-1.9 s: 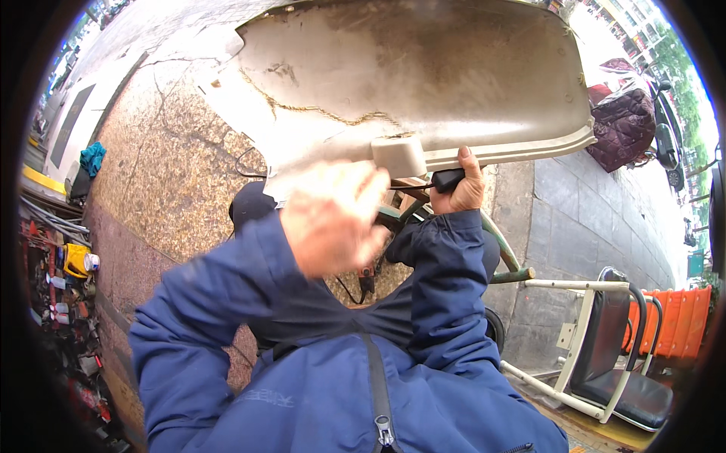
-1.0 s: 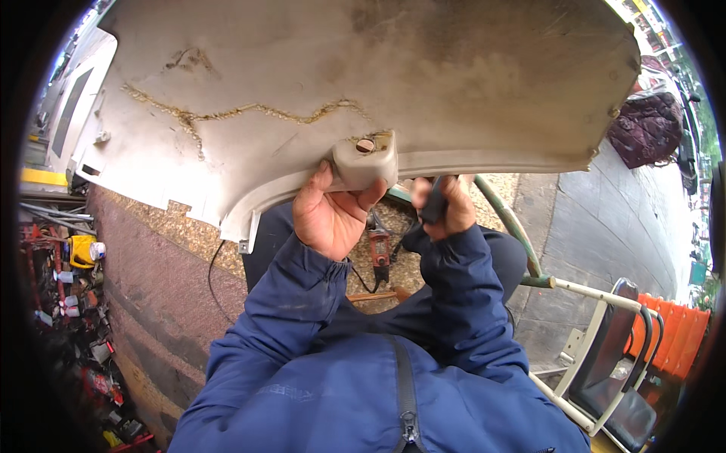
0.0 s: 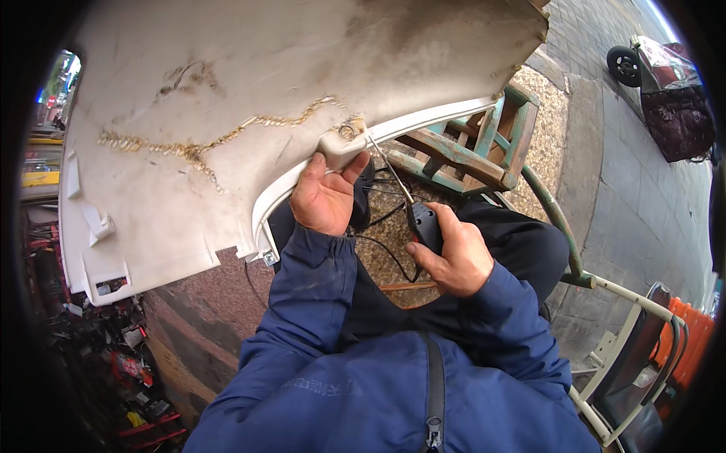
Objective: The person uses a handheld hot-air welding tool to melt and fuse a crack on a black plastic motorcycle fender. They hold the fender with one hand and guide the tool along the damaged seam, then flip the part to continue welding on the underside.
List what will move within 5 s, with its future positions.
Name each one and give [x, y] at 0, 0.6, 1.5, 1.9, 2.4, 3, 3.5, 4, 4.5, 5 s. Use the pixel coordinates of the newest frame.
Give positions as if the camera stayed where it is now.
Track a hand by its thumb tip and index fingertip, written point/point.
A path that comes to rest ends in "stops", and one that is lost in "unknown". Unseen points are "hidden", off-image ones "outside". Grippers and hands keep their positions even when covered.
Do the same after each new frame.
black handheld plastic welding tool: [422, 222] [439, 212] [426, 214] stops
right hand: [415, 247]/[426, 209] [430, 237]/[443, 195] [417, 238]/[431, 201] stops

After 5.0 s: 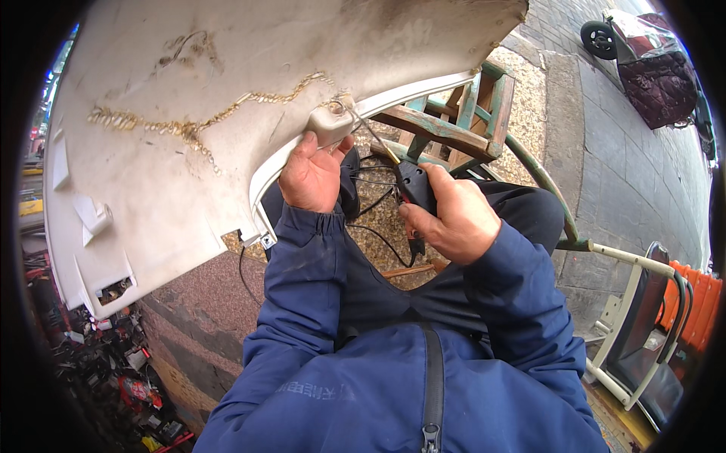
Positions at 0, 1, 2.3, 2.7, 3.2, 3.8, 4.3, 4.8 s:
right hand: [410, 207]/[421, 172] [406, 210]/[416, 178] [406, 204]/[418, 173] [406, 206]/[417, 174] [405, 206]/[416, 175] [400, 203]/[412, 172] stops

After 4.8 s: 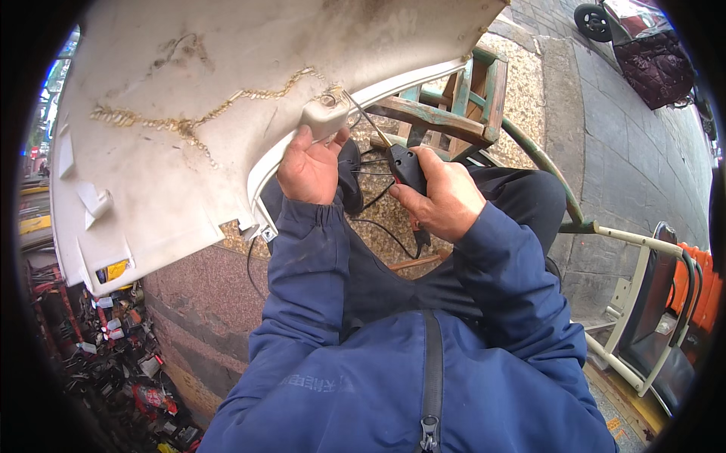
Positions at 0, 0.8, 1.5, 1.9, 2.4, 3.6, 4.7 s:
cracked off-white plastic fender panel: [258, 82] [284, 58] [326, 29] [323, 32] [316, 36] stops
left hand: [300, 128]/[310, 103] [307, 129]/[320, 106] [315, 127]/[318, 103] stops

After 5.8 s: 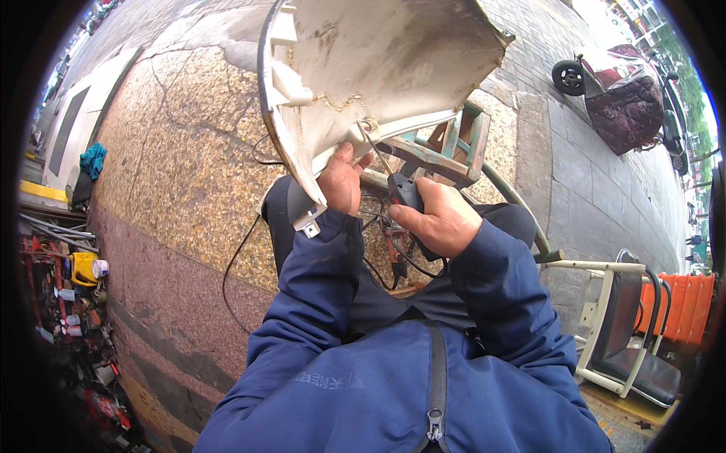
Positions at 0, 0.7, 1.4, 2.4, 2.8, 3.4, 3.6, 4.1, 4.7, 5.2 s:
cracked off-white plastic fender panel: [363, 70] [356, 68] [347, 69] [312, 80] [307, 81] stops
black handheld plastic welding tool: [404, 193] [404, 192] [411, 183] [421, 169] [420, 167] [424, 165] [423, 163] stops
right hand: [393, 211]/[413, 204] [390, 210]/[414, 203] [399, 203]/[419, 192] [418, 190]/[421, 169] [420, 189]/[421, 168] [425, 186]/[422, 159] [424, 183]/[420, 155] [424, 180]/[419, 154] stops

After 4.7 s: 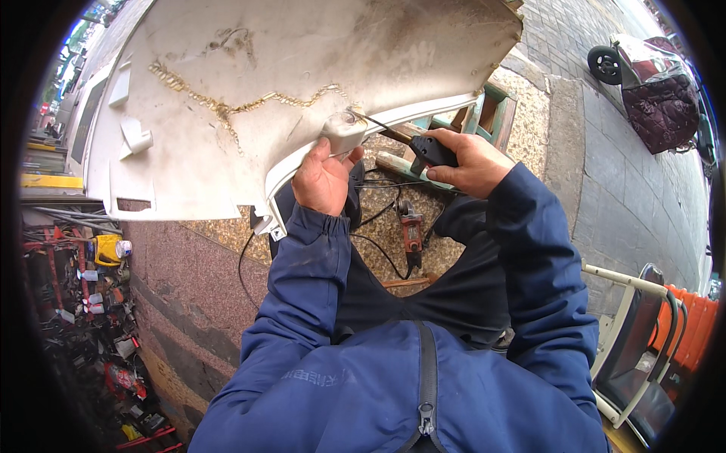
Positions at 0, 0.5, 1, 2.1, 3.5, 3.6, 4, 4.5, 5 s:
cracked off-white plastic fender panel: [290, 71] [290, 70] [289, 69] [293, 66] [368, 38] [372, 37] [385, 40] [392, 38] [391, 34]
black handheld plastic welding tool: [430, 151] [432, 152] [429, 151] [430, 153] [450, 165] [453, 170] [458, 186] [461, 193] [463, 213]
left hand: [318, 141]/[332, 120] [318, 140]/[331, 120] [317, 140]/[331, 120] [319, 140]/[331, 120] [334, 142]/[341, 123] [336, 142]/[340, 123] [340, 141]/[342, 122] stops
right hand: [429, 176]/[425, 143] [431, 175]/[427, 143] [428, 173]/[425, 139] [428, 176]/[428, 142] [438, 184]/[446, 158] [443, 189]/[450, 171] [447, 203]/[453, 191] [446, 211]/[454, 198] [449, 217]/[456, 212]

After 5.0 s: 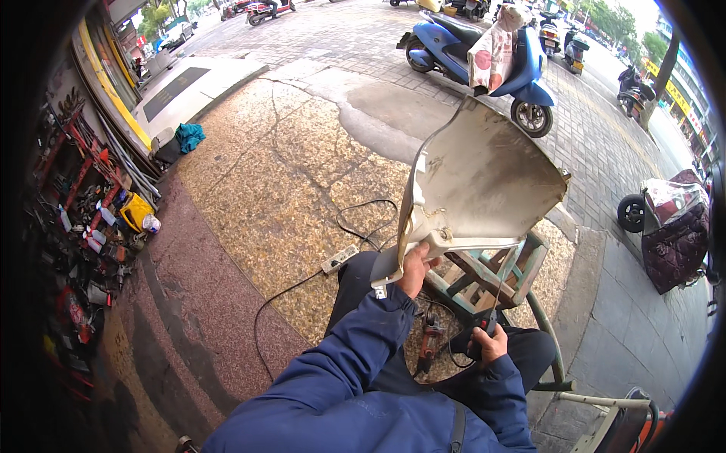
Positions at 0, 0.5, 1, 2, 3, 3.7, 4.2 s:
cracked off-white plastic fender panel: [481, 181] [445, 182] [441, 178] [447, 174] [437, 175] [426, 183] [418, 175]
black handheld plastic welding tool: [485, 328] [471, 327] [469, 321] [480, 331] [479, 328] [476, 328] [526, 322]
left hand: [423, 245]/[427, 232] [406, 241]/[413, 232] [395, 228]/[405, 222] [413, 240]/[419, 230] [410, 240]/[417, 230] [407, 231]/[416, 222] [407, 226]/[413, 214]
right hand: [475, 329]/[480, 327] [458, 328]/[464, 323] [456, 322]/[461, 321] [467, 330]/[473, 329] [468, 328]/[472, 328] [464, 326]/[469, 327] [514, 322]/[519, 319]

